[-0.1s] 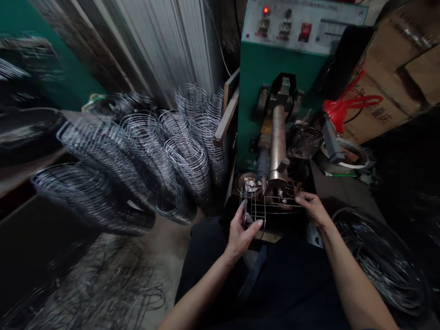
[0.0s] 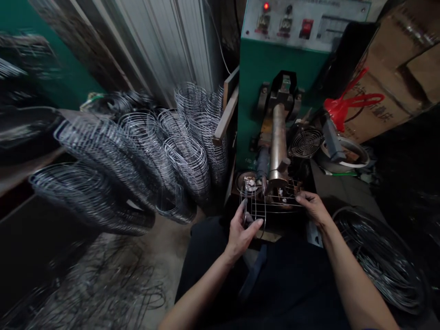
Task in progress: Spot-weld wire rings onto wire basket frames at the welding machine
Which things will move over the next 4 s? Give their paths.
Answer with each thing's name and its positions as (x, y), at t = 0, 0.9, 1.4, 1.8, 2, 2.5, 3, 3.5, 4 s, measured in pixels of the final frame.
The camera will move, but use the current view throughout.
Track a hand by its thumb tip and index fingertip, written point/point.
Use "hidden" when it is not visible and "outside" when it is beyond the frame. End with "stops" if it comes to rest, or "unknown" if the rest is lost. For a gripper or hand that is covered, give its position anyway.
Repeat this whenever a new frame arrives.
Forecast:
wire basket frame with handle: (264, 204) (263, 202) (262, 197) (263, 195) (264, 198) (277, 308) (266, 301) (264, 279) (266, 272)
left hand: (261, 220)/(247, 199) (256, 215)/(246, 198) (256, 205)/(247, 189) (257, 203)/(250, 190) (256, 205)/(249, 193) (242, 293)/(240, 289) (259, 238)/(262, 230) (253, 209)/(251, 212) (251, 202)/(249, 206)
right hand: (295, 197)/(304, 205) (287, 205)/(292, 211) (285, 196)/(290, 203) (285, 194)/(290, 201) (292, 196)/(295, 198) (289, 244)/(280, 239) (287, 243)/(280, 232) (277, 211)/(272, 211) (275, 203)/(274, 208)

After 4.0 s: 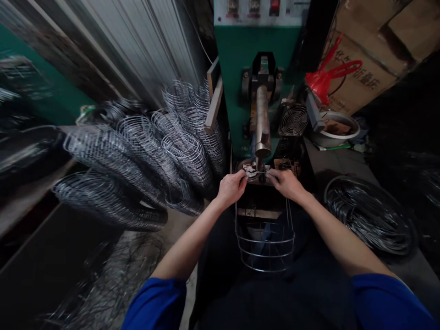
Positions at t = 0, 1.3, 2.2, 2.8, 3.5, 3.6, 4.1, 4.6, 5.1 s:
wire basket frame with handle: (265, 231) (267, 229) (289, 247) (277, 232) (275, 229) (278, 233) (259, 211) (245, 203) (243, 195)
left hand: (246, 178)/(245, 182) (246, 176)/(246, 181) (238, 241)/(258, 229) (257, 229)/(255, 232) (256, 236)/(254, 233) (259, 237)/(254, 230) (255, 231)/(238, 216) (246, 227)/(228, 215) (246, 218)/(231, 211)
right hand: (267, 176)/(267, 181) (268, 175)/(271, 182) (317, 214)/(306, 208) (288, 236)/(283, 226) (368, 258)/(366, 264) (374, 288)/(383, 302) (377, 265)/(383, 271) (276, 197)/(269, 196) (268, 189)/(262, 188)

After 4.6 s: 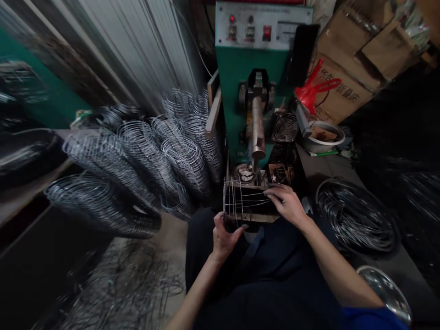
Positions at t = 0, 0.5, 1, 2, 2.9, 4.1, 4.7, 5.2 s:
wire basket frame with handle: (242, 202) (240, 195) (239, 189) (237, 182) (235, 178) (252, 212) (238, 196) (237, 186)
left hand: (243, 225)/(226, 214) (243, 217)/(229, 210) (243, 212)/(229, 207) (242, 207)/(227, 202) (240, 200)/(228, 194) (256, 228)/(248, 218) (231, 206)/(228, 198) (232, 195)/(230, 190)
right hand: (270, 195)/(264, 194) (263, 188)/(258, 188) (263, 186)/(253, 182) (258, 180)/(252, 179) (300, 190)/(300, 186) (370, 251)/(371, 250) (264, 195)/(259, 193) (262, 186)/(255, 184)

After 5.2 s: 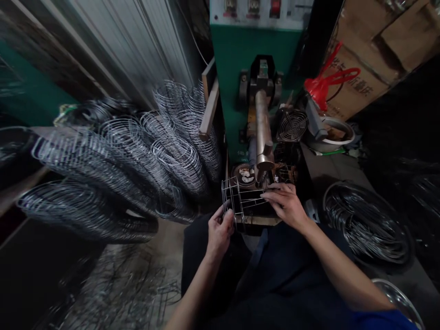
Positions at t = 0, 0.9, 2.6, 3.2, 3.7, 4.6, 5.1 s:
wire basket frame: hidden hidden (163, 200) (203, 213) (255, 231) (237, 214) (246, 201)
left hand: (233, 210)/(231, 201) (230, 201)/(229, 193) (170, 192)/(168, 192) unknown
right hand: (268, 199)/(260, 197) (263, 189)/(259, 187) unknown

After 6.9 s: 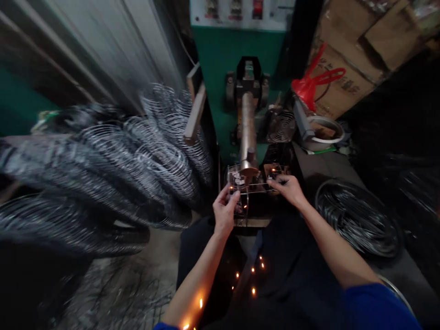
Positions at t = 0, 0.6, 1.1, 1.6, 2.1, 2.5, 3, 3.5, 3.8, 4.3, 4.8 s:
wire basket frame: (239, 190) (239, 191) (240, 189) (240, 191) (237, 209) (234, 216) (234, 216) (235, 206) (237, 200) stops
U-shaped wire loop: (257, 187) (263, 184) (265, 193) (266, 203) (267, 212) (264, 220) (263, 221) (256, 210) hidden hidden hidden
U-shaped wire loop: hidden hidden hidden hidden (361, 198) (340, 202) (272, 200) (256, 199) (255, 192) (257, 189) (256, 187)
left hand: (237, 192)/(230, 183) (246, 195)/(236, 185) (247, 195)/(237, 188) (248, 196)/(237, 188) (241, 228)/(230, 209) (238, 234)/(227, 214) (238, 234)/(228, 215) (240, 226)/(228, 209) (242, 214)/(230, 200) (243, 208)/(232, 196) (244, 206)/(233, 195)
right hand: (266, 180)/(277, 188) (329, 221)/(331, 219) (329, 198)/(330, 196) (323, 198)/(326, 196) (360, 206)/(360, 200) (367, 196)/(353, 194) (292, 197)/(292, 206) (263, 197)/(275, 205) (263, 188)/(275, 195) (264, 182)/(275, 190) (264, 181)/(275, 189)

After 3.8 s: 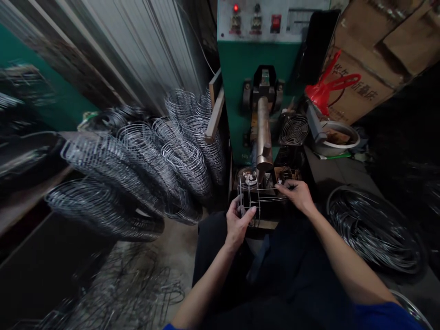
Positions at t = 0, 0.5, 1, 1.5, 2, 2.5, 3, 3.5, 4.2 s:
wire basket frame: (250, 195) (252, 193) (251, 194) (251, 194) (243, 250) (250, 211) (252, 194) stops
U-shaped wire loop: (267, 190) (269, 187) (268, 185) (270, 186) (272, 236) (274, 207) (272, 190) stops
left hand: (254, 208)/(244, 195) (256, 202)/(245, 191) (257, 201)/(246, 191) (255, 204)/(244, 193) (233, 244)/(232, 225) (253, 231)/(240, 212) (257, 211)/(243, 195) (258, 206)/(245, 191) (259, 206)/(246, 191)
right hand: (276, 186)/(286, 194) (277, 181)/(287, 190) (277, 179)/(287, 189) (283, 182)/(291, 191) (289, 246)/(278, 233) (290, 198)/(296, 202) (283, 181)/(293, 187) (284, 177)/(295, 183) (288, 185)/(291, 191)

